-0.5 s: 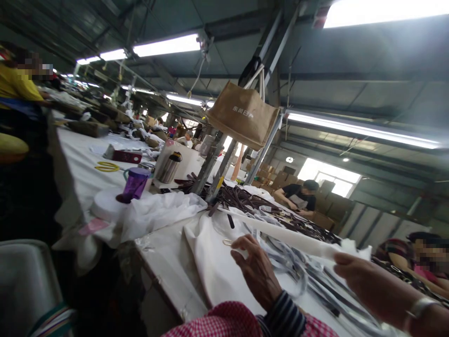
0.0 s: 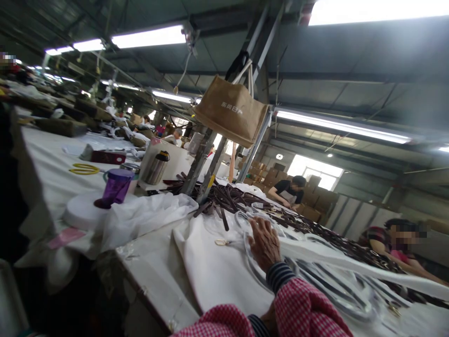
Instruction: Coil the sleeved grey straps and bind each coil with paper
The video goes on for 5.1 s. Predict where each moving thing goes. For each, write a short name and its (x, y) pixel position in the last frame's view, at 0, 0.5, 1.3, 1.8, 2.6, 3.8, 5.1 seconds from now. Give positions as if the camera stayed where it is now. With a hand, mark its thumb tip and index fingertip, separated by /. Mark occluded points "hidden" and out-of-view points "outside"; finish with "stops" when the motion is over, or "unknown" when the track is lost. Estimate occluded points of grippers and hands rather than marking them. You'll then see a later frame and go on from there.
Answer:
right hand: (254, 235)/(249, 222) (333, 324)/(322, 301) outside outside outside outside outside

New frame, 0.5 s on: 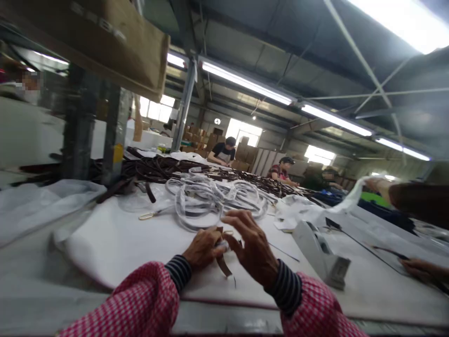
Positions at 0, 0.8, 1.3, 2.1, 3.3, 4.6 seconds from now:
sleeved grey strap with gold clasp: (222, 247) (280, 257) (261, 257) (259, 263) (250, 248) (257, 256)
left hand: (228, 246)/(225, 244) (287, 256)/(272, 263) (265, 273)/(262, 276) (264, 277)/(265, 264) (261, 273)/(254, 276) (259, 254)/(249, 257)
right hand: (227, 233)/(220, 224) (296, 293)/(281, 288) (272, 277)/(268, 282) (264, 267)/(261, 259) (261, 273)/(256, 272) (311, 280)/(306, 257)

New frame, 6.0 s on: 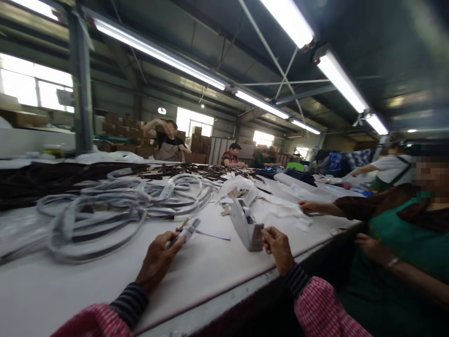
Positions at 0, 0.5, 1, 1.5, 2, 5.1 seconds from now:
sleeved grey strap with gold clasp: (184, 233) (182, 234) (181, 234) (174, 243) (173, 244) hidden
left hand: (186, 237)/(182, 243) (183, 235)/(181, 245) (184, 235)/(179, 245) (175, 229)/(174, 242) (171, 228)/(171, 241) (200, 256)/(193, 261)
right hand: (260, 233)/(265, 240) (199, 239)/(205, 247) (184, 234)/(194, 240) (179, 228)/(186, 241) (181, 235)/(181, 234) unknown

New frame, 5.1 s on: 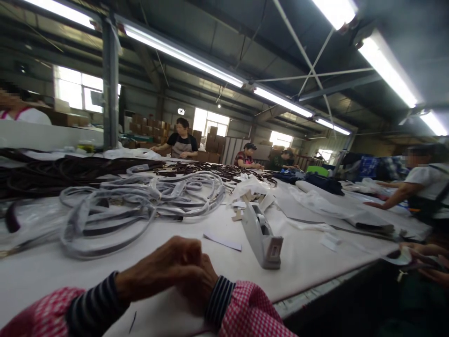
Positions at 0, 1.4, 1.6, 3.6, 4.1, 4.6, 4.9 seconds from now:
sleeved grey strap with gold clasp: hidden hidden hidden (203, 258) (266, 303) hidden outside
left hand: (204, 275)/(195, 278) (176, 261)/(171, 264) (176, 262)/(170, 265) (178, 221)/(182, 225) (278, 201)/(285, 216) unknown

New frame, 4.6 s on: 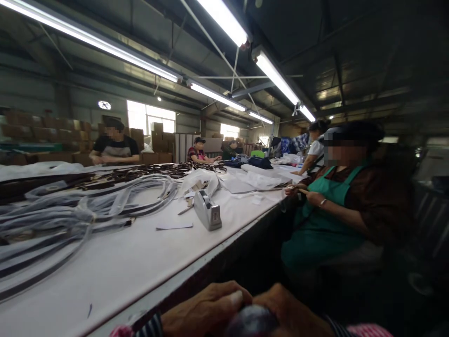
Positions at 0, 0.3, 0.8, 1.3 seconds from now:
sleeved grey strap with gold clasp: (251, 320) (226, 250) (204, 244) (190, 234)
left hand: (244, 295)/(251, 314) (213, 270)/(208, 292) (202, 244)/(199, 261) (144, 228)/(122, 249)
right hand: outside (238, 240)/(253, 248) (216, 239)/(226, 245) (235, 239)/(247, 250)

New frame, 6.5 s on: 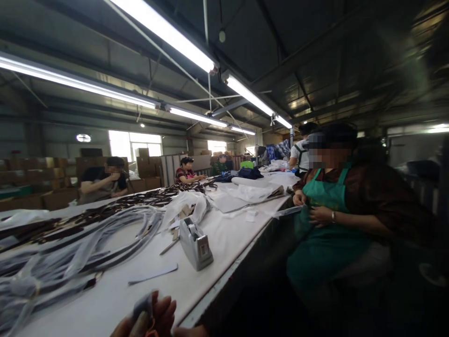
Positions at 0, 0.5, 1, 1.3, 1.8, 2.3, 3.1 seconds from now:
sleeved grey strap with gold clasp: hidden (145, 321) (110, 335) (127, 317) (155, 336) outside outside

